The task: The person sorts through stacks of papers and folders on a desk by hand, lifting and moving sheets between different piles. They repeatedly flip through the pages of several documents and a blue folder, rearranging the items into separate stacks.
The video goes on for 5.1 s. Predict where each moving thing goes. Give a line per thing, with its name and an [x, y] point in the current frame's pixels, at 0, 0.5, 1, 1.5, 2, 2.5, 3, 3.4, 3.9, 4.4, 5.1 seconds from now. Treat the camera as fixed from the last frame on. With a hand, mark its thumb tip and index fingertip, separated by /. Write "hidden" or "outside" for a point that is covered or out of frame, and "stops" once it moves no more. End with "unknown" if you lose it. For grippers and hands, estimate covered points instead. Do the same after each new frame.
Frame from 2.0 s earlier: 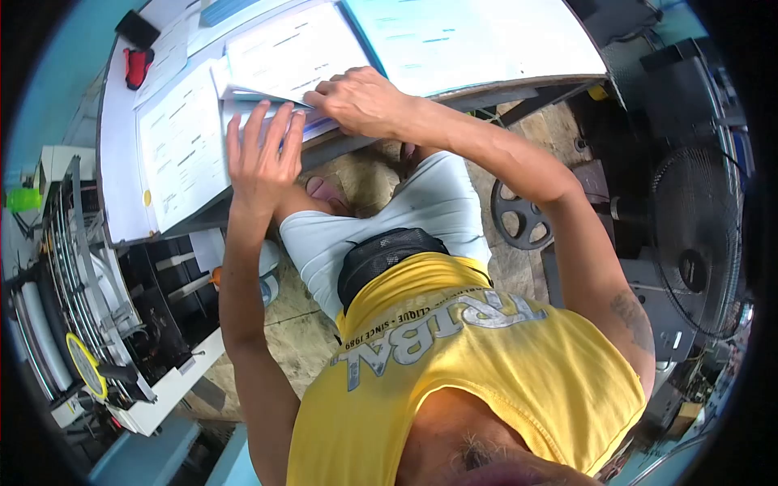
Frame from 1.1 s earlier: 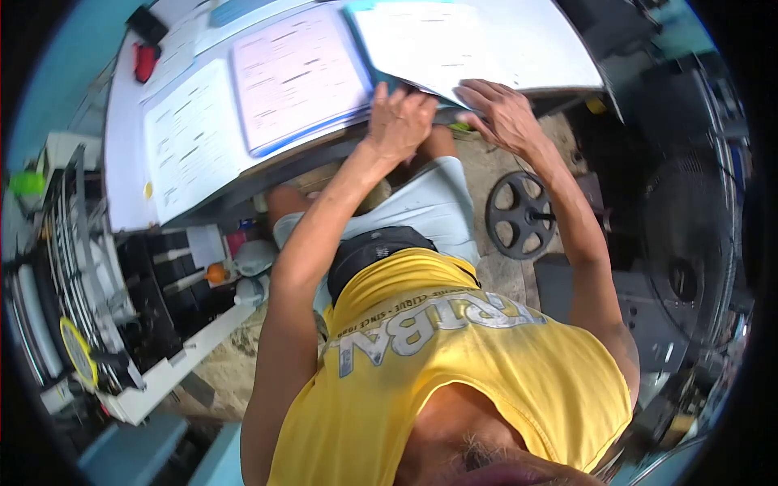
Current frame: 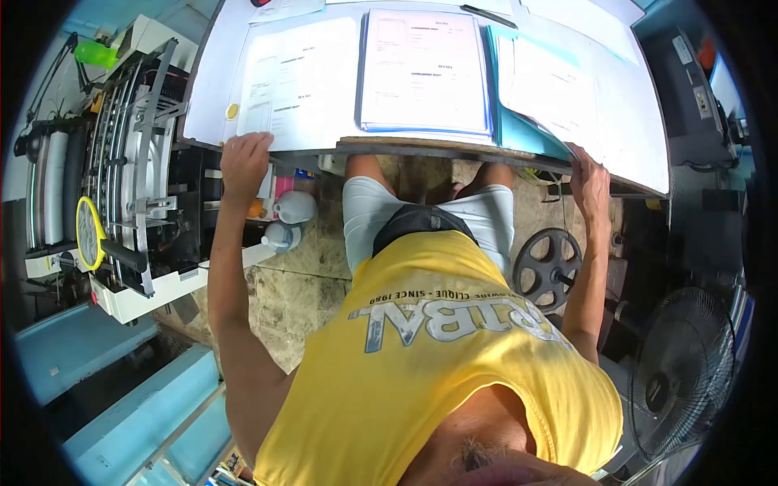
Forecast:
bundle of collated forms: [550, 87] [554, 85] [583, 81] [429, 63] [430, 65] [549, 96] [549, 103] [546, 99] [568, 80] [442, 44] [444, 67]
white printed sheet: [298, 83] [290, 60] [426, 66] [418, 122] hidden hidden hidden hidden hidden hidden hidden
white printed sheet: hidden hidden [300, 89] [300, 89] [300, 89] [300, 89] [300, 89] [299, 84] [393, 54] [426, 103] hidden
left hand: [264, 148]/[270, 136] [269, 87]/[267, 58] [413, 124]/[417, 111] [403, 142]/[403, 137] [496, 189]/[506, 171] [516, 165]/[521, 156] [392, 150]/[391, 123] [274, 141]/[271, 132] [399, 102]/[413, 91] [414, 138]/[419, 129] [517, 172]/[526, 155]
right hand: [578, 158]/[569, 139] [592, 144]/[591, 137] [601, 114]/[598, 104] [450, 111]/[445, 97] [473, 95]/[465, 78] [573, 154]/[569, 139] [565, 178]/[555, 149] [569, 169]/[561, 146] [585, 100]/[580, 96] [475, 86]/[465, 66] [506, 93]/[490, 73]

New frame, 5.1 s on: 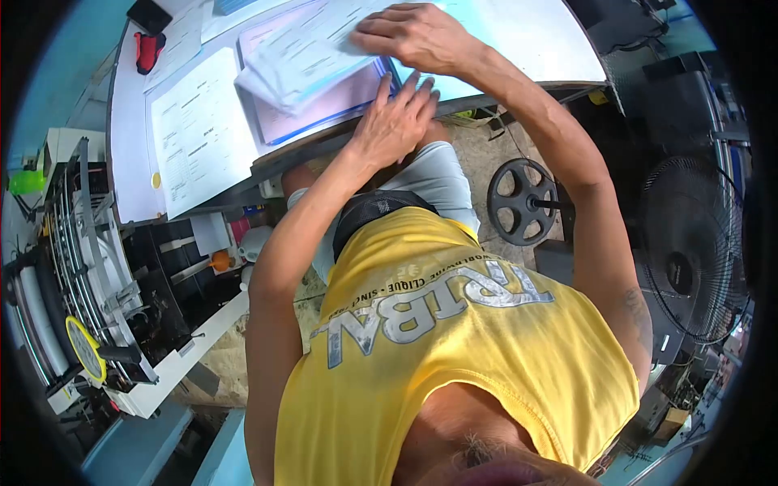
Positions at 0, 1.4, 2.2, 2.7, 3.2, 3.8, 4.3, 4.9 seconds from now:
bundle of collated forms: [310, 51] [441, 23] [448, 15] [310, 51] [302, 67] [448, 39] [450, 51] [435, 28]
white printed sheet: [202, 131] [199, 134] [291, 67] [316, 108] hidden hidden hidden hidden
left hand: [431, 117]/[432, 97] [193, 205]/[187, 192] [306, 115]/[311, 100] [311, 140]/[314, 129] [368, 131]/[370, 119] [427, 99]/[430, 96] [351, 115]/[352, 94] [195, 195]/[192, 187]
right hand: [381, 46]/[357, 35] [490, 72]/[477, 58] [491, 46]/[478, 27] [350, 75]/[332, 64] [339, 76]/[335, 71] [492, 79]/[471, 62] [495, 88]/[475, 70] [491, 78]/[479, 65]

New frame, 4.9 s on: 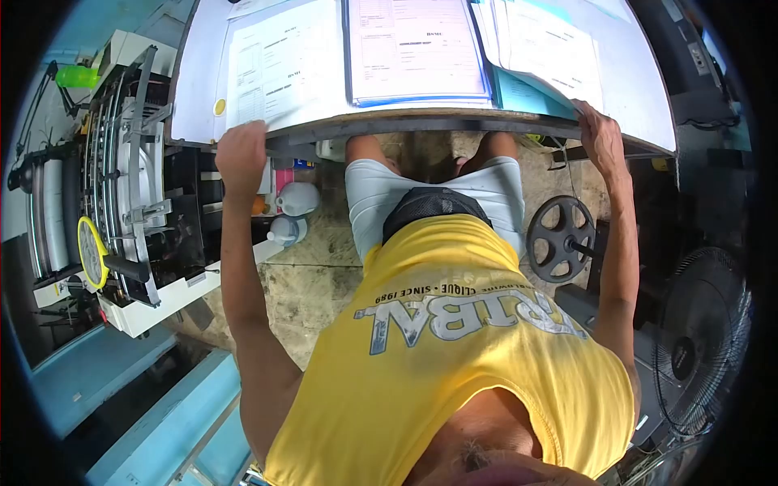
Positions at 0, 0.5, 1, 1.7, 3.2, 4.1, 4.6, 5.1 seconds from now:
bundle of collated forms: [543, 49] [566, 47] [514, 21] [416, 29] [547, 47] [569, 47] [417, 43] [415, 23]
white printed sheet: [283, 67] [363, 26] [415, 49] hidden hidden hidden hidden hidden
white printed sheet: hidden [282, 73] [282, 73] [282, 73] [280, 79] [406, 41] hidden hidden
left hand: [261, 132]/[260, 123] [379, 66]/[407, 45] [404, 110]/[403, 100] [465, 123]/[481, 115] [261, 144]/[260, 125] [405, 96]/[415, 78] [396, 111]/[403, 101] [517, 144]/[530, 123]
right hand: [582, 115]/[575, 99] [599, 91]/[596, 84] [529, 30]/[521, 14] [443, 52]/[441, 44] [582, 116]/[571, 97] [584, 68]/[585, 54] [439, 85]/[435, 70] [459, 37]/[457, 32]

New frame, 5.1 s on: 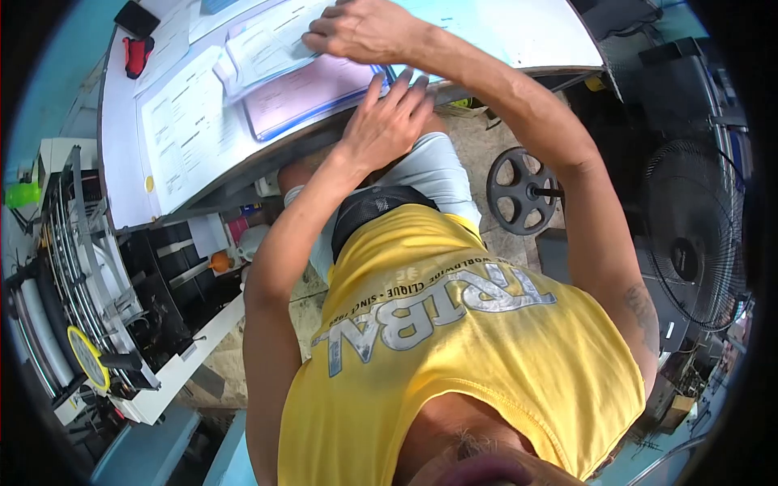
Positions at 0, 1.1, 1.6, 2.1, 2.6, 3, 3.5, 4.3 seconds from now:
bundle of collated forms: [282, 43] [430, 29] [429, 15] [452, 5] [432, 2] [297, 41] [298, 38] [433, 23]
white printed sheet: [191, 131] [191, 131] [189, 124] [191, 82] [301, 55] [306, 101] hidden hidden
left hand: [424, 118]/[428, 92] [225, 174]/[201, 150] [192, 184]/[189, 183] [176, 114]/[167, 91] [316, 116]/[318, 93] [310, 123]/[311, 111] [317, 104]/[314, 93] [427, 88]/[426, 82]
right hand: [328, 38]/[325, 34] [490, 73]/[469, 53] [490, 62]/[475, 49] [495, 28]/[485, 18] outside [335, 65]/[327, 60] [330, 86]/[324, 71] [483, 73]/[463, 54]

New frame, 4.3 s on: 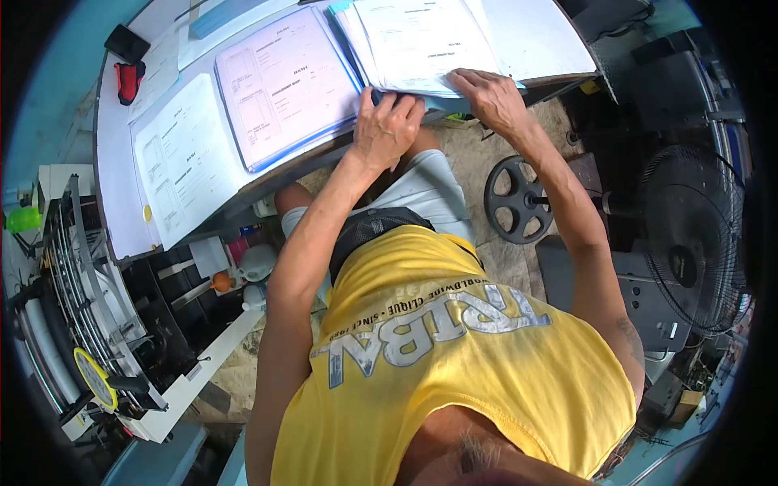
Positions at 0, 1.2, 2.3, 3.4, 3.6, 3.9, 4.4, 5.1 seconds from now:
bundle of collated forms: [419, 43] [410, 33] [446, 4] [271, 77] [257, 81] [367, 25] [413, 36] [412, 41]
white printed sheet: [185, 158] [184, 157] [285, 87] hidden hidden hidden hidden hidden
left hand: [415, 113]/[415, 106] [187, 222]/[186, 209] [289, 142]/[286, 130] [290, 141]/[280, 131] [399, 154]/[396, 127] [415, 117]/[411, 95] [412, 101]/[408, 96] [150, 275]/[99, 238]
right hand: [473, 92]/[451, 73] [467, 77]/[456, 67] [473, 11]/outside [320, 112]/[313, 101] [301, 71]/[300, 67] [435, 27]/[416, 22] [459, 103]/[449, 77] [467, 88]/[453, 69]

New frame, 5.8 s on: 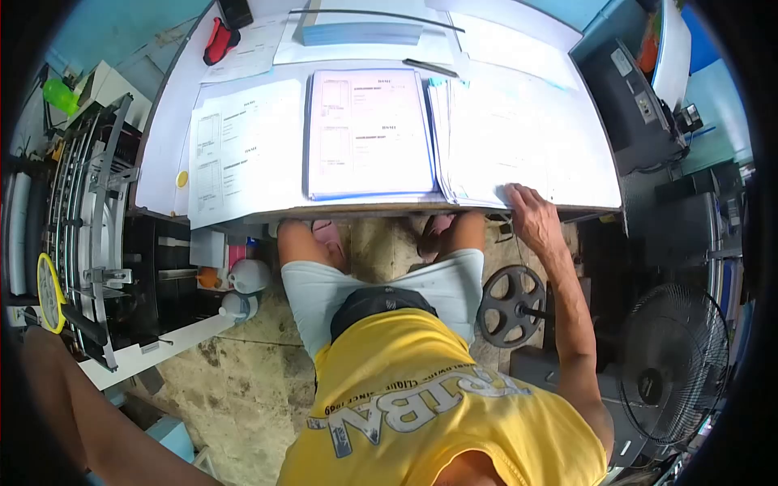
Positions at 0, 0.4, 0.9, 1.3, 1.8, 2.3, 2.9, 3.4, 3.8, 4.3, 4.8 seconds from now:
white printed sheet: [246, 152] [246, 152] [246, 152] [246, 152] [246, 152] [246, 152] [246, 152] [246, 152] [246, 152] [241, 161] [270, 130]
right hand: [519, 210]/[509, 188] [518, 207]/[514, 189] [517, 204]/[511, 190] [516, 208]/[507, 188] [518, 207]/[509, 187] [518, 209]/[510, 185] [520, 206]/[507, 183] [524, 208]/[509, 184] [522, 207]/[509, 184] [525, 204]/[514, 183] [541, 178]/[540, 172]

